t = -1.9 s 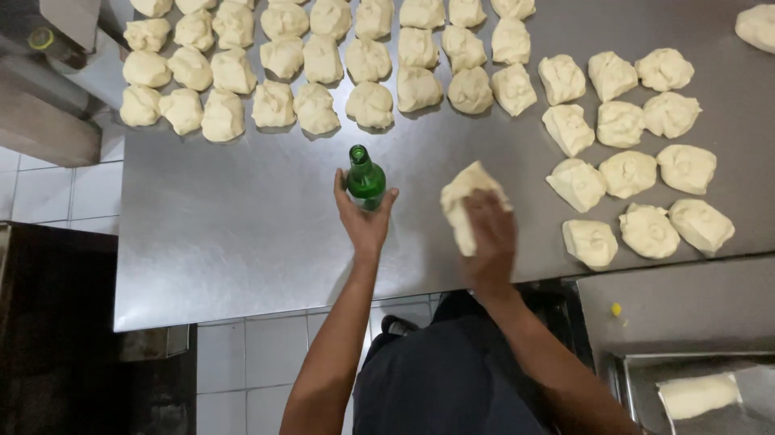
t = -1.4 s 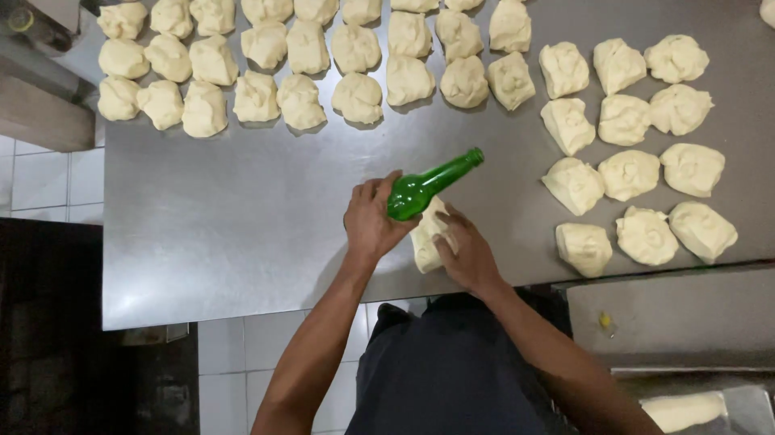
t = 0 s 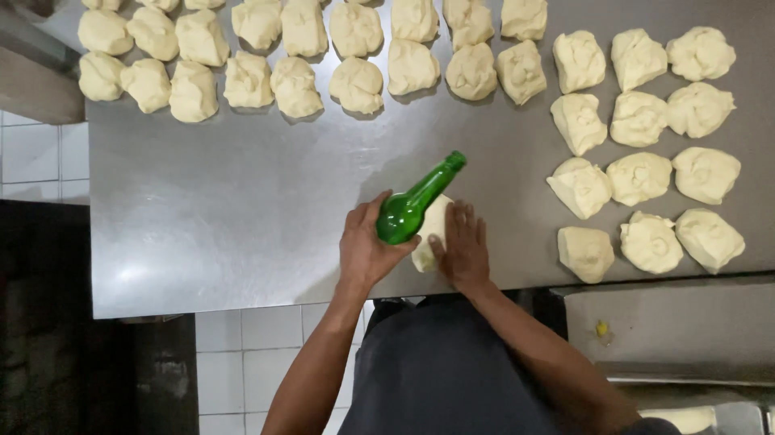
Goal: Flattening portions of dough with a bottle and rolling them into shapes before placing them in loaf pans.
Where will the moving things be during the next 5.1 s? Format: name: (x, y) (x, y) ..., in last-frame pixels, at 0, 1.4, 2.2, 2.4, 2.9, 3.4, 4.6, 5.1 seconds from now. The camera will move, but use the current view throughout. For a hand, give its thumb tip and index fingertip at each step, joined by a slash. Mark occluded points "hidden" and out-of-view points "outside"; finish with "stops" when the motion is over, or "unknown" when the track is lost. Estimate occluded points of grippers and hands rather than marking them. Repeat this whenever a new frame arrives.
green glass bottle: (412, 205) (461, 124) (455, 231) (455, 245) (475, 223) (471, 173) (469, 277) (428, 146)
portion of pale dough: (434, 233) (437, 203) (430, 201) (428, 195) (435, 217) (438, 212) (433, 203) (430, 221)
left hand: (416, 236)/(384, 188) (442, 122)/(426, 111) (433, 224)/(411, 195) (434, 257)/(415, 228) (455, 211)/(441, 183) (460, 181)/(446, 153) (449, 293)/(435, 258) (394, 137)/(386, 130)
right hand: (432, 231)/(450, 200) (450, 117)/(448, 109) (442, 243)/(441, 213) (440, 267)/(439, 229) (468, 218)/(471, 202) (473, 177)/(473, 160) (461, 301)/(457, 251) (414, 153)/(416, 132)

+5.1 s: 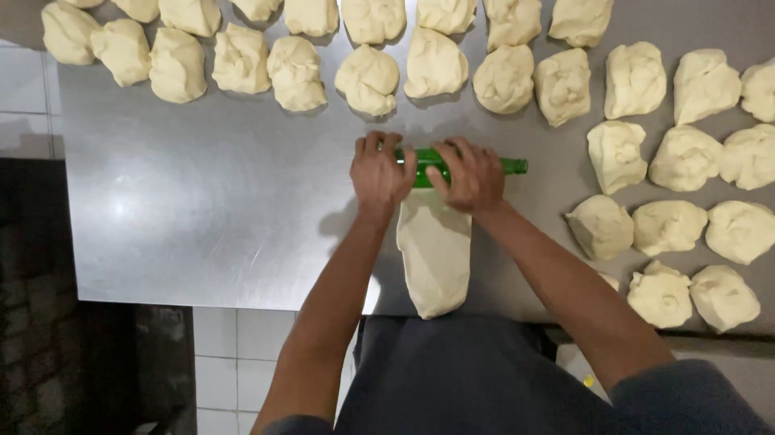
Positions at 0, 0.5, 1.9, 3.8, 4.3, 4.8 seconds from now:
green glass bottle: (446, 167) (443, 223) (465, 287) hidden hidden hidden
portion of pale dough: (435, 239) (435, 227) (422, 257) (452, 245) stops
portion of pale dough: hidden hidden hidden outside outside (654, 141)
left hand: (409, 150)/(400, 140) (413, 168)/(388, 154) (417, 323)/(419, 290) unknown
right hand: (429, 173)/(434, 149) (429, 219)/(437, 198) (455, 318)/(488, 270) outside outside (711, 129)/(673, 88)

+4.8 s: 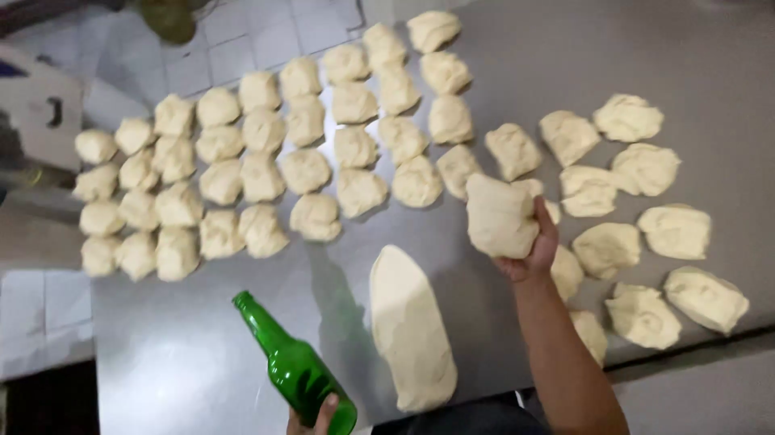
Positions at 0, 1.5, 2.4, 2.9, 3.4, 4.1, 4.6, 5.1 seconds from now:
green glass bottle: hidden (375, 317) (362, 311) outside (357, 294) (380, 322) (388, 401) (359, 281)
portion of pale dough: (501, 216) (346, 368) (328, 361) (340, 379) (328, 367) (334, 380) (336, 370) (329, 373)
right hand: (548, 196)/(507, 180) (363, 309)/(369, 307) (340, 304)/(345, 300) outside/(366, 434) (345, 274)/(357, 276) (369, 325)/(371, 314) (400, 422)/(387, 372) (333, 268)/(348, 264)

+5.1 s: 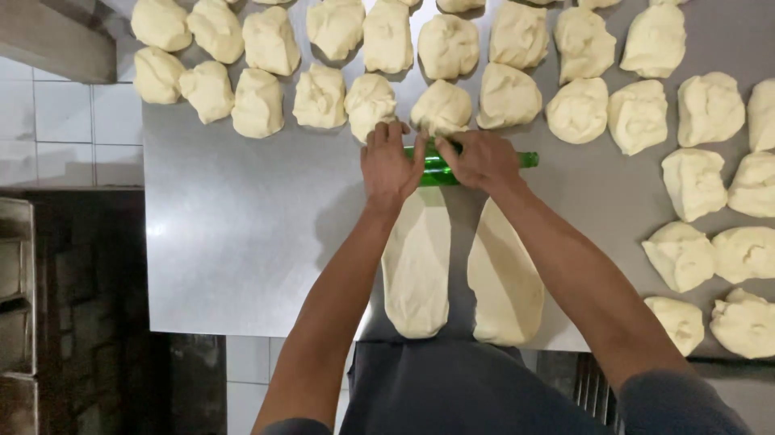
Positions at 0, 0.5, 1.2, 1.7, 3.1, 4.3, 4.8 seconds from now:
green glass bottle: (460, 164) (422, 310) (444, 251) (484, 156) (279, 197) stops
portion of pale dough: (505, 268) (505, 268) (505, 268) (505, 268) (525, 247) (549, 223) (545, 204)
portion of pale dough: (417, 256) (417, 259) (419, 256) (444, 248) stops
left hand: (423, 130)/(406, 122) (407, 283)/(379, 238) (425, 247)/(418, 209) (442, 184)/(439, 135) (511, 317)/(525, 295) (533, 259)/(516, 227) (528, 226)/(520, 203)
right hand: (441, 141)/(454, 140) (412, 308)/(418, 267) (438, 252)/(452, 207) (463, 136)/(477, 137) (527, 305)/(527, 287) (545, 248)/(547, 223) (550, 219)/(548, 201)

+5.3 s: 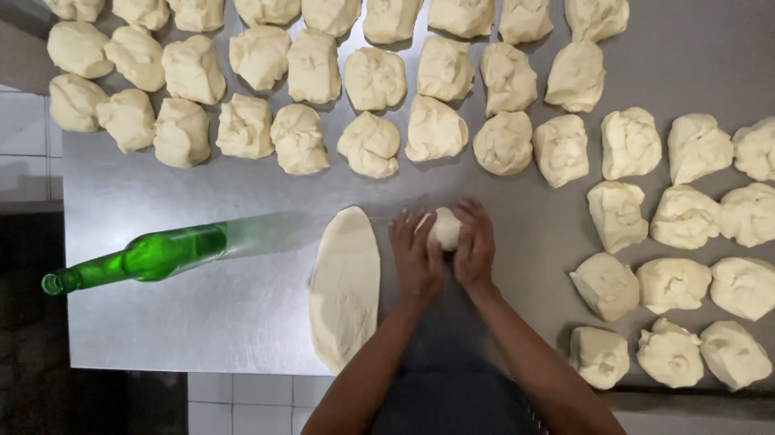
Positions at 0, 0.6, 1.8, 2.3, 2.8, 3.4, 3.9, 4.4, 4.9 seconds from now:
portion of pale dough: (443, 230) (435, 214) outside outside hidden hidden hidden hidden hidden
portion of pale dough: (345, 288) (345, 288) (345, 288) (345, 288) (345, 288) (310, 243) (333, 246) (344, 236) (340, 207)
left hand: (427, 234)/(428, 216) (419, 209)/(413, 183) (556, 421)/(577, 400) unknown
right hand: (475, 218)/(464, 203) (430, 228)/(418, 190) outside outside unknown

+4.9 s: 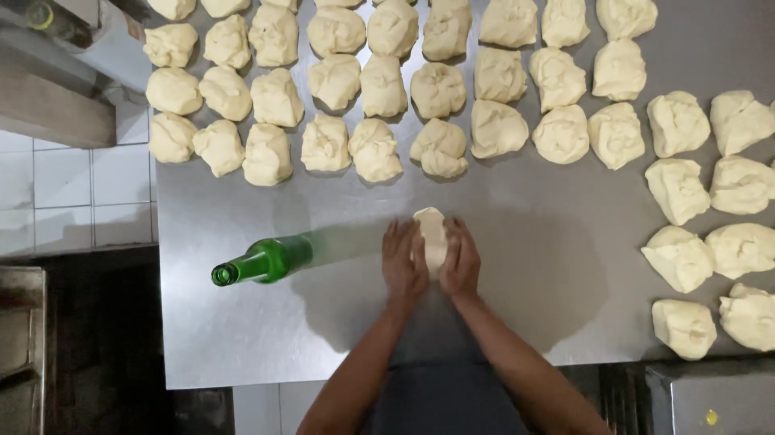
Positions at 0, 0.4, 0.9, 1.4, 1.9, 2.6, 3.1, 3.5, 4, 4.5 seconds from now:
portion of pale dough: (430, 242) (427, 235) (431, 229) (437, 213) (450, 203) (437, 206) (437, 217) (441, 214) (409, 218) (424, 281)
left hand: (417, 241)/(415, 225) (425, 250)/(422, 234) (420, 223)/(421, 215) (438, 207)/(432, 193) (451, 213)/(442, 187) (424, 198)/(425, 185) (432, 202)/(426, 195) (458, 219)/(455, 196) (396, 285)/(380, 260) (382, 323)/(366, 293)
right hand: (455, 238)/(449, 224) (449, 241)/(444, 231) (448, 222)/(437, 215) (437, 236)/(445, 195) (477, 202)/(465, 188) (452, 205)/(446, 192) (457, 206)/(453, 206) (463, 233)/(470, 200) (414, 244)/(402, 200) (433, 265)/(412, 267)

